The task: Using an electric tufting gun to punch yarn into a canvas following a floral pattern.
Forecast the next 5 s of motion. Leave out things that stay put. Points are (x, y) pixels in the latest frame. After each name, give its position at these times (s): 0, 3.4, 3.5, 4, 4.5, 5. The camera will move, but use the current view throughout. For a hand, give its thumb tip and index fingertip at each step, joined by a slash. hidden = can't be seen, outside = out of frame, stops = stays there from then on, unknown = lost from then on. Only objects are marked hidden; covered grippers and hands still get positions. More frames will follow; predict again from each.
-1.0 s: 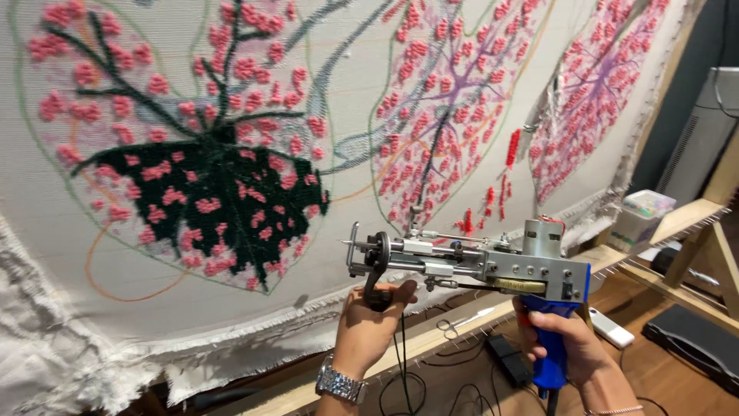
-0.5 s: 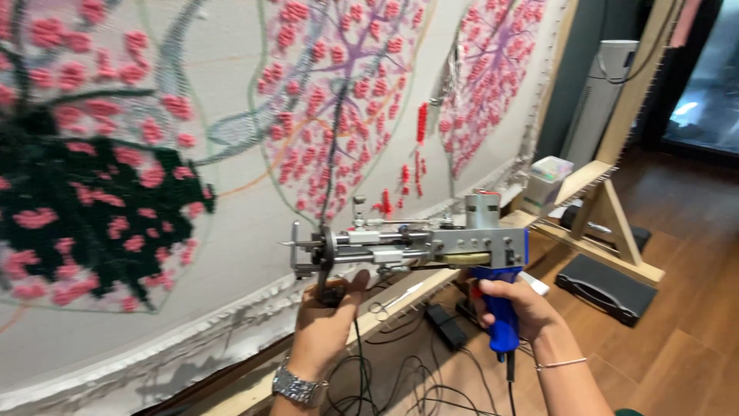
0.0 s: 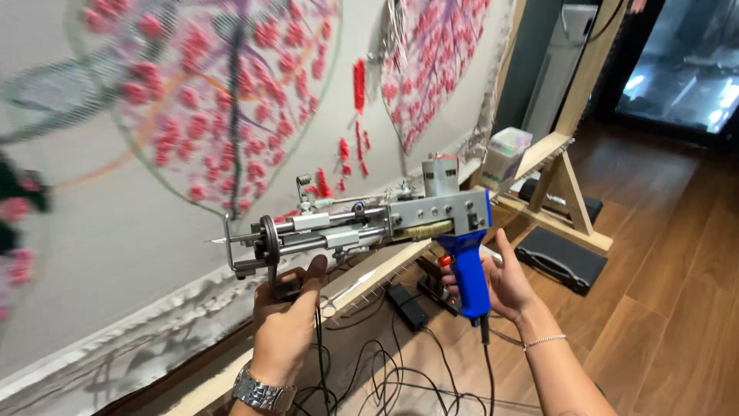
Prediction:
tufting gun with blue handle: (404, 224) hidden hidden (535, 135) (607, 136) outside
black power cord: (490, 376) (490, 376) (490, 376) (490, 376) (543, 342) (573, 384)
right hand: (501, 232)/(448, 252) (479, 349)/(467, 345) (480, 302)/(461, 304) (575, 177)/(569, 176) (645, 191)/(652, 187) outside

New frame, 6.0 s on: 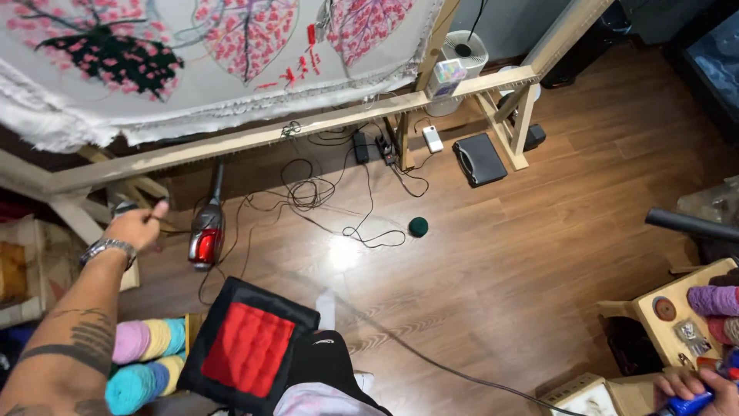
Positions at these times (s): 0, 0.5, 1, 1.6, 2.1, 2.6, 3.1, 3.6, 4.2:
tufting gun with blue handle: (710, 387) (587, 236) (566, 166) (569, 209) (675, 207) (683, 307) (574, 198) (571, 163) (680, 211)
black power cord: (398, 341) (348, 307) (352, 271) (339, 293) (443, 294) (517, 264) (417, 294) (406, 273) (487, 246)
left hand: (175, 209)/(168, 222) (464, 178)/(441, 210) (478, 136)/(488, 162) (480, 116)/(489, 133) (403, 278)/(380, 301) (267, 228)/(266, 225) (445, 131)/(440, 157) (425, 221)/(428, 253) (309, 204)/(300, 198)
right hand: (702, 379)/(701, 380) (523, 287)/(523, 290) (486, 235)/(490, 214) (475, 261)/(471, 247) (618, 244)/(609, 254) (681, 298)/(685, 309) (478, 257)/(483, 239) (497, 224)/(498, 229) (604, 246)/(611, 261)

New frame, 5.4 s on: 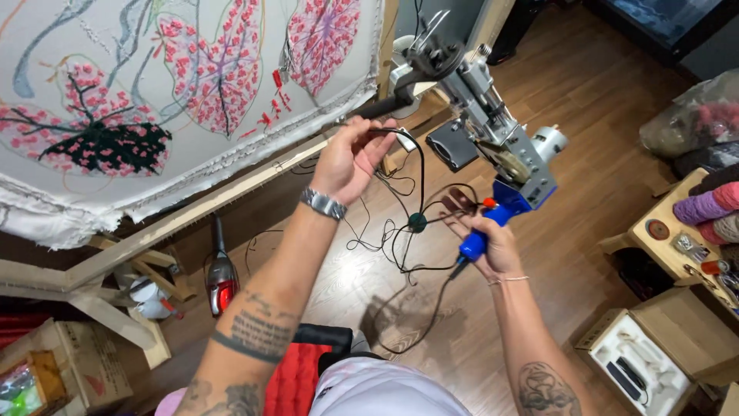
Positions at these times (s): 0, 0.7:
tufting gun with blue handle: (499, 144) (449, 132)
black power cord: (418, 225) (408, 258)
left hand: (366, 123)/(369, 127) (391, 158)/(393, 174)
right hand: (473, 220)/(470, 204) (442, 209)/(442, 203)

